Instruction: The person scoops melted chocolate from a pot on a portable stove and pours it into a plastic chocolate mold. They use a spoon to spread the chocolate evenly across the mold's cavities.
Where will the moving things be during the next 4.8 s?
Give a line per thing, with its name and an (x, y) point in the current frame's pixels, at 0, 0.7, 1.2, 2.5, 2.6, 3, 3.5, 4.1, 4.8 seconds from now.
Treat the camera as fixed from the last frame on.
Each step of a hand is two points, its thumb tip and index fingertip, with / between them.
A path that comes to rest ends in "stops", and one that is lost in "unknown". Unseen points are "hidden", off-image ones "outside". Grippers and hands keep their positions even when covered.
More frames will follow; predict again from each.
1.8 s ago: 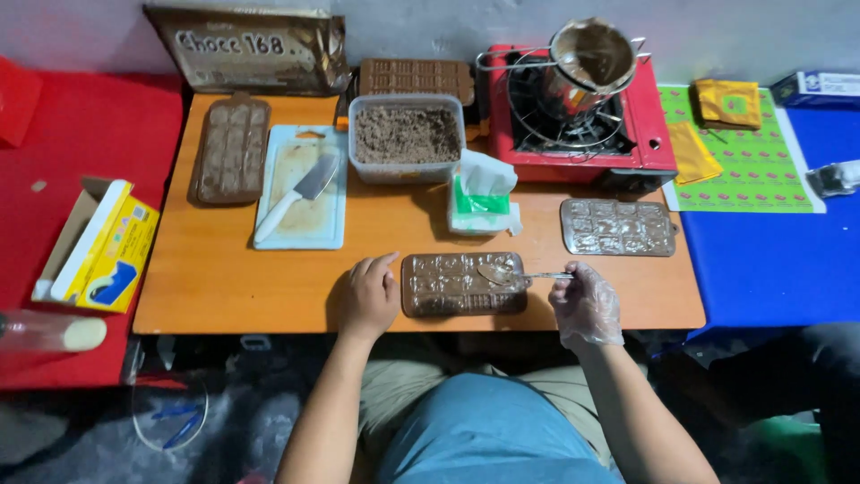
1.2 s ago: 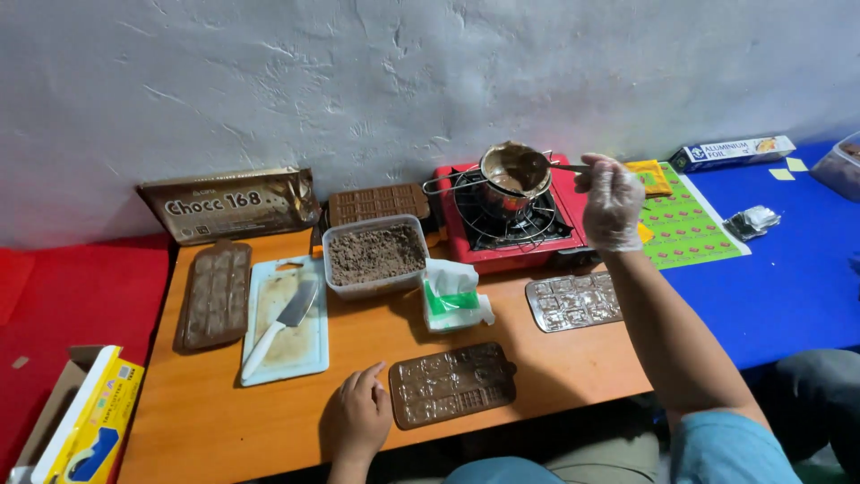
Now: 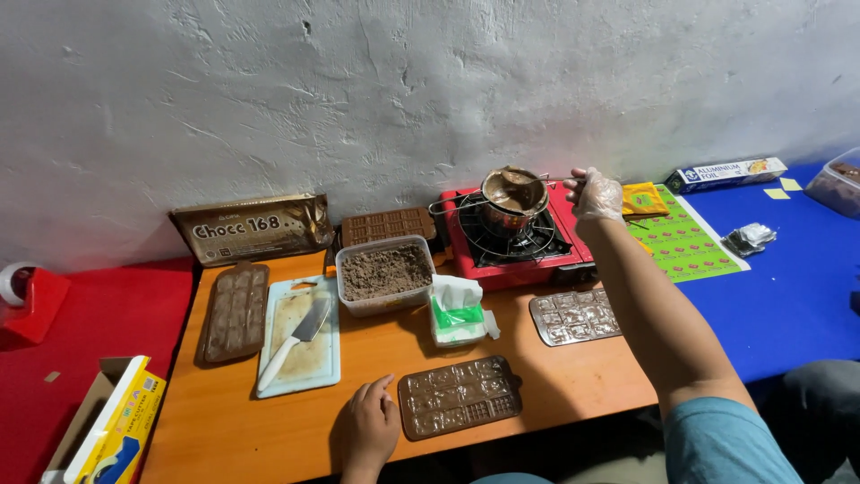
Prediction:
metal spoon: (540, 181) (531, 196) (537, 188) (490, 396) (490, 403) (478, 411) (488, 408) (495, 415) (492, 406)
right hand: (587, 176)/(574, 172) (557, 185)/(549, 183) (581, 189)/(570, 184) (534, 382)/(514, 387) (529, 391)/(509, 397) (512, 405)/(494, 408) (527, 403)/(508, 406) (538, 406)/(520, 411) (535, 398)/(516, 402)

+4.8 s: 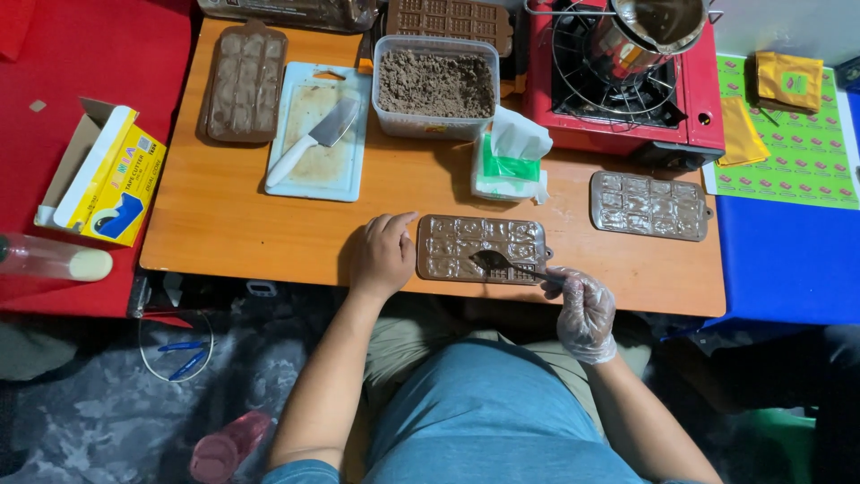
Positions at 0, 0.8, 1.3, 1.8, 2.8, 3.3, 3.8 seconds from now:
metal spoon: (519, 269) (508, 271) (518, 274) (503, 279) (524, 271) (535, 272) (529, 279)
right hand: (573, 275)/(546, 272) (557, 273)/(532, 271) (571, 280)/(547, 278) (551, 286)/(528, 284) (579, 281)/(553, 278) (590, 282)/(565, 278) (584, 286)/(558, 285)

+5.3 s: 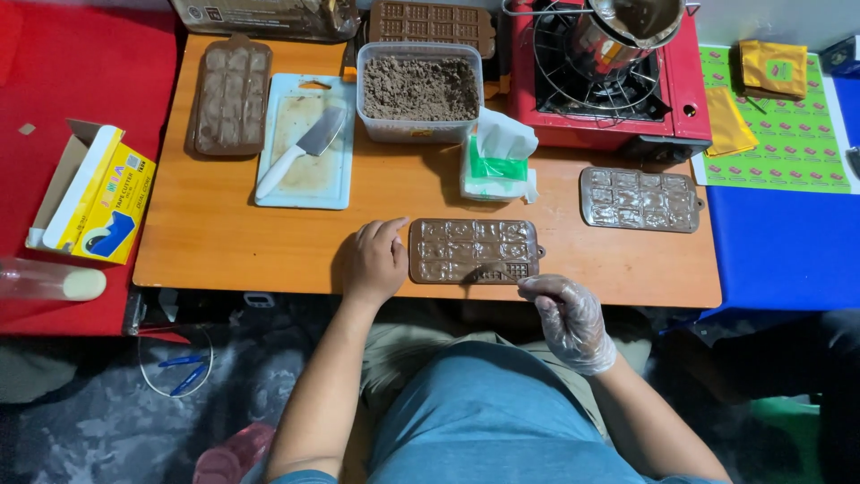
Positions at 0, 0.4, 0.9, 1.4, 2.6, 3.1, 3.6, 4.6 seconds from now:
right hand: (537, 298)/(521, 286) (557, 292)/(540, 283) (536, 292)/(524, 284) (549, 295)/(532, 289) (569, 299)/(548, 297) stops

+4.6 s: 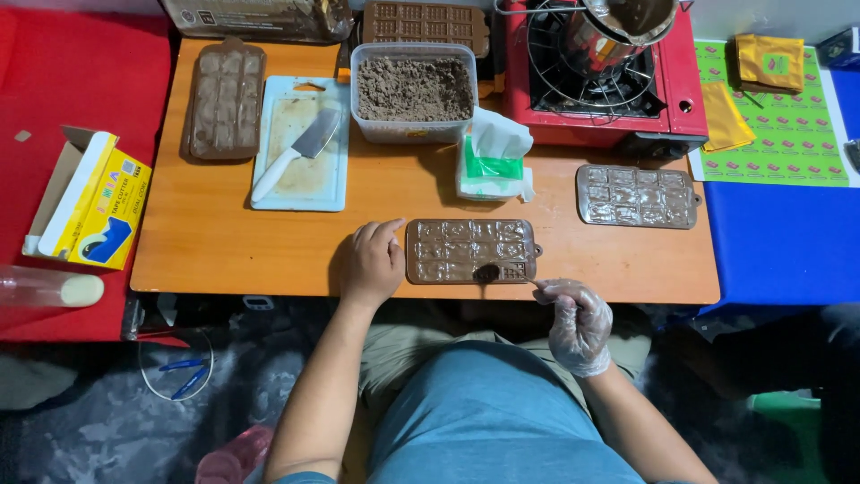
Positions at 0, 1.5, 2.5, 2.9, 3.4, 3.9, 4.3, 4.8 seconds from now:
metal spoon: (521, 277) (507, 272) (530, 278) (530, 279) (529, 278) (517, 275) (514, 275) (537, 265)
right hand: (564, 296)/(544, 297) (543, 300)/(522, 292) (566, 307)/(547, 300) (568, 311)/(546, 305) (568, 309)/(545, 302) (553, 307)/(533, 300) (558, 309)/(537, 302) (599, 264)/(591, 270)

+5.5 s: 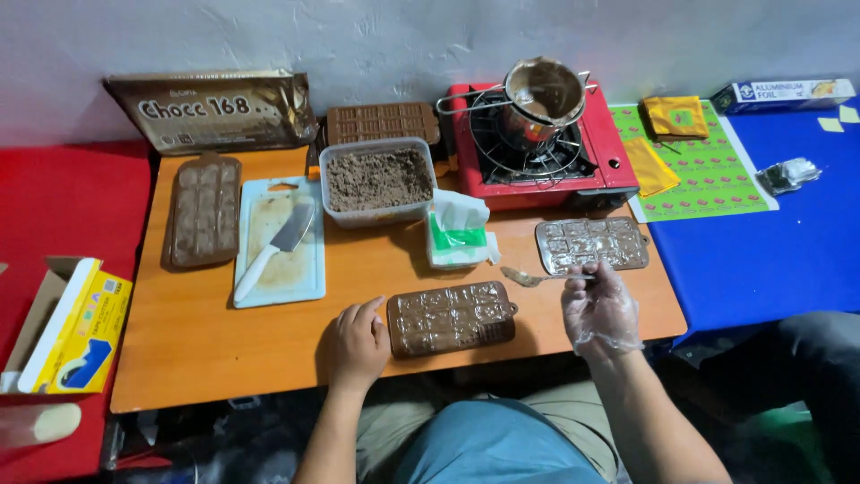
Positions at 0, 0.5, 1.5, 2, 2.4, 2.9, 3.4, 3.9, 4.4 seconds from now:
metal spoon: (548, 277) (584, 89) (567, 93) (544, 91) stops
right hand: (602, 261)/(592, 270) (657, 84)/(646, 87) (590, 56)/(577, 65) (567, 61)/(552, 76) (557, 62)/(544, 78) (554, 62)/(537, 80) (549, 66)/(542, 96) (556, 64)/(540, 80) (558, 49)/(544, 56)

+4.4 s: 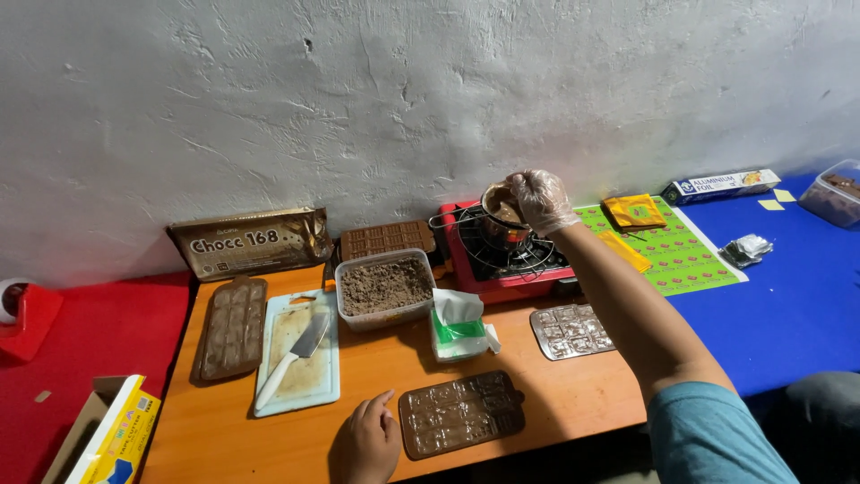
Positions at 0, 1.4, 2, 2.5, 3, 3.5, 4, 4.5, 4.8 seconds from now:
right hand: (516, 176)/(508, 180) (533, 158)/(521, 160) (537, 164)/(525, 164) (537, 168)/(527, 169) (525, 175)/(524, 189) (529, 166)/(524, 176) (531, 160)/(523, 162) (532, 156)/(523, 159) (519, 173)/(514, 174)

